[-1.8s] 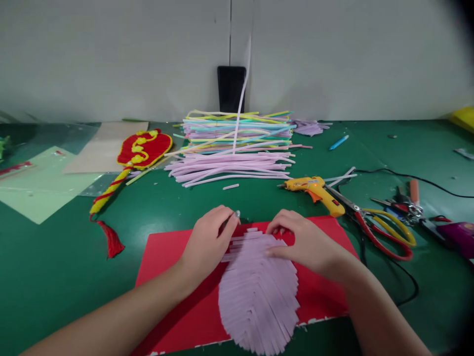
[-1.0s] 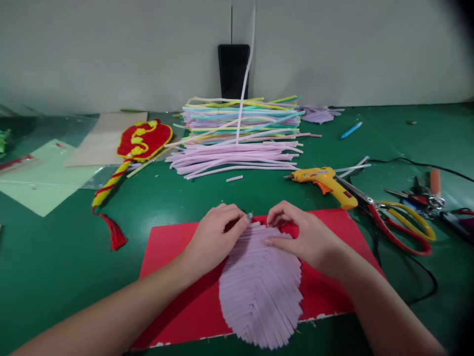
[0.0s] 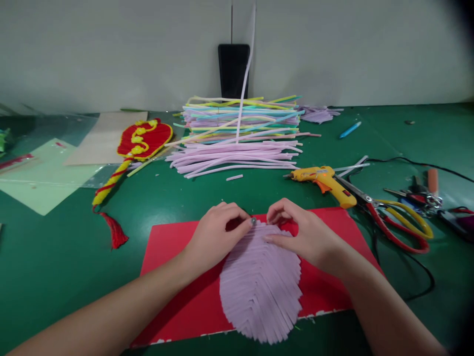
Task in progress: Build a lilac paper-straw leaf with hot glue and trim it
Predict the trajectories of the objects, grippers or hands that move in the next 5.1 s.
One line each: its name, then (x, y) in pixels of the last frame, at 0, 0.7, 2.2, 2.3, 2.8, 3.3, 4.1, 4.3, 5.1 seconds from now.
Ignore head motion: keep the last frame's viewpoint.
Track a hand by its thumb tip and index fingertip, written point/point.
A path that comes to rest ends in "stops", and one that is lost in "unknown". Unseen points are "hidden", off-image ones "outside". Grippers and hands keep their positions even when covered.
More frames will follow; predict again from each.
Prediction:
left hand: (250, 220)/(249, 229) (251, 220)/(251, 228) (249, 218)/(253, 224) (249, 219)/(251, 225) (247, 220)/(251, 224) (250, 219)/(254, 224) (248, 216)/(248, 229) (246, 213)/(239, 232) (248, 214)/(242, 232)

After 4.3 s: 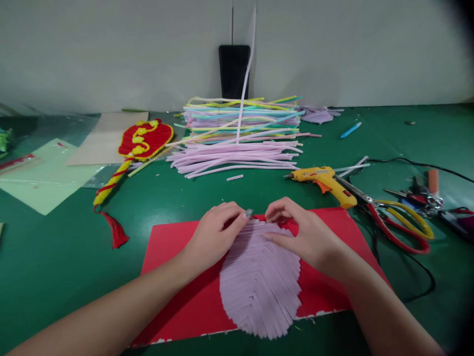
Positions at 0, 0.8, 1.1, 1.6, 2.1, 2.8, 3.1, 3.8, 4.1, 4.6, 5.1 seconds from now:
left hand: (247, 213)/(240, 232) (248, 214)/(242, 232) (249, 216)/(247, 230) (248, 219)/(250, 228) (248, 219)/(251, 226) (248, 219)/(251, 226) (251, 221)/(253, 226) stops

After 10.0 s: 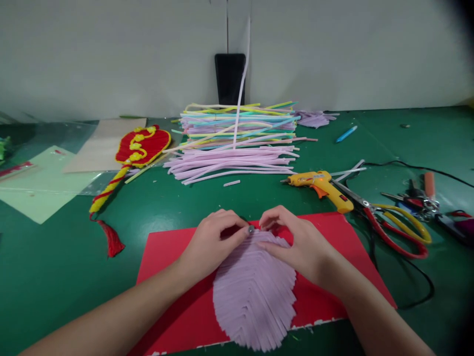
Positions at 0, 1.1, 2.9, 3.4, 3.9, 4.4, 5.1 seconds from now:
yellow hot glue gun: (320, 183) (320, 183) hidden (315, 175) (323, 164) (309, 173) (303, 175)

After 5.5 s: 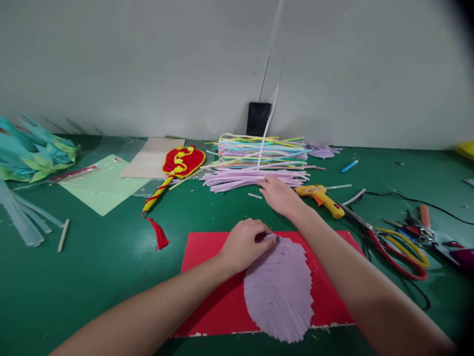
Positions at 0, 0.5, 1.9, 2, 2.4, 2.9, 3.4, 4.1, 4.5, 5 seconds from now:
yellow hot glue gun: (319, 195) (318, 193) (323, 195) (323, 195) (330, 195) (323, 197) stops
left hand: (275, 238)/(273, 242) (275, 237)/(273, 242) (275, 238)/(273, 243) (275, 238)/(273, 243) (275, 238)/(273, 242) (275, 238)/(273, 243) (276, 239)/(273, 242) (275, 239)/(273, 241) (274, 236)/(273, 239) (281, 232)/(279, 234)
right hand: (261, 189)/(256, 187) (324, 198)/(327, 192) (332, 205)/(338, 206) (333, 204)/(338, 204) (344, 202)/(345, 201) (334, 206)/(340, 205) (266, 187)/(260, 190) (250, 186)/(246, 184) (288, 208)/(279, 212) (296, 235)/(292, 237)

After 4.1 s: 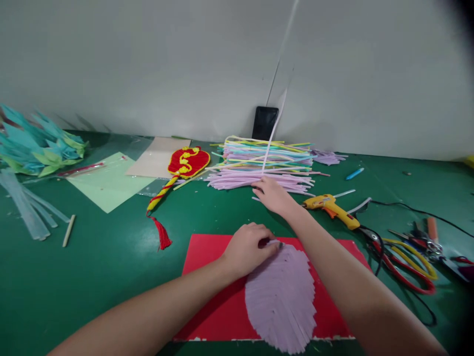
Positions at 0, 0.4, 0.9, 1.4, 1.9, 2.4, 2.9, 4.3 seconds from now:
lilac paper-straw leaf: (281, 296) (281, 294) (285, 293) (285, 288) (289, 282) (287, 282) (290, 274) (292, 256)
left hand: (278, 245)/(276, 247) (277, 241)/(276, 245) (285, 238)/(282, 240) (277, 234)/(277, 232) (283, 231)/(280, 233) (282, 232)/(279, 235) (279, 230)/(275, 235) (277, 223)/(271, 235)
right hand: (254, 189)/(250, 187) (292, 214)/(283, 218) (300, 242)/(296, 244) (297, 251)/(285, 231) (298, 242)/(287, 227) (296, 241)/(285, 226) (299, 236)/(291, 220) (310, 228)/(303, 234)

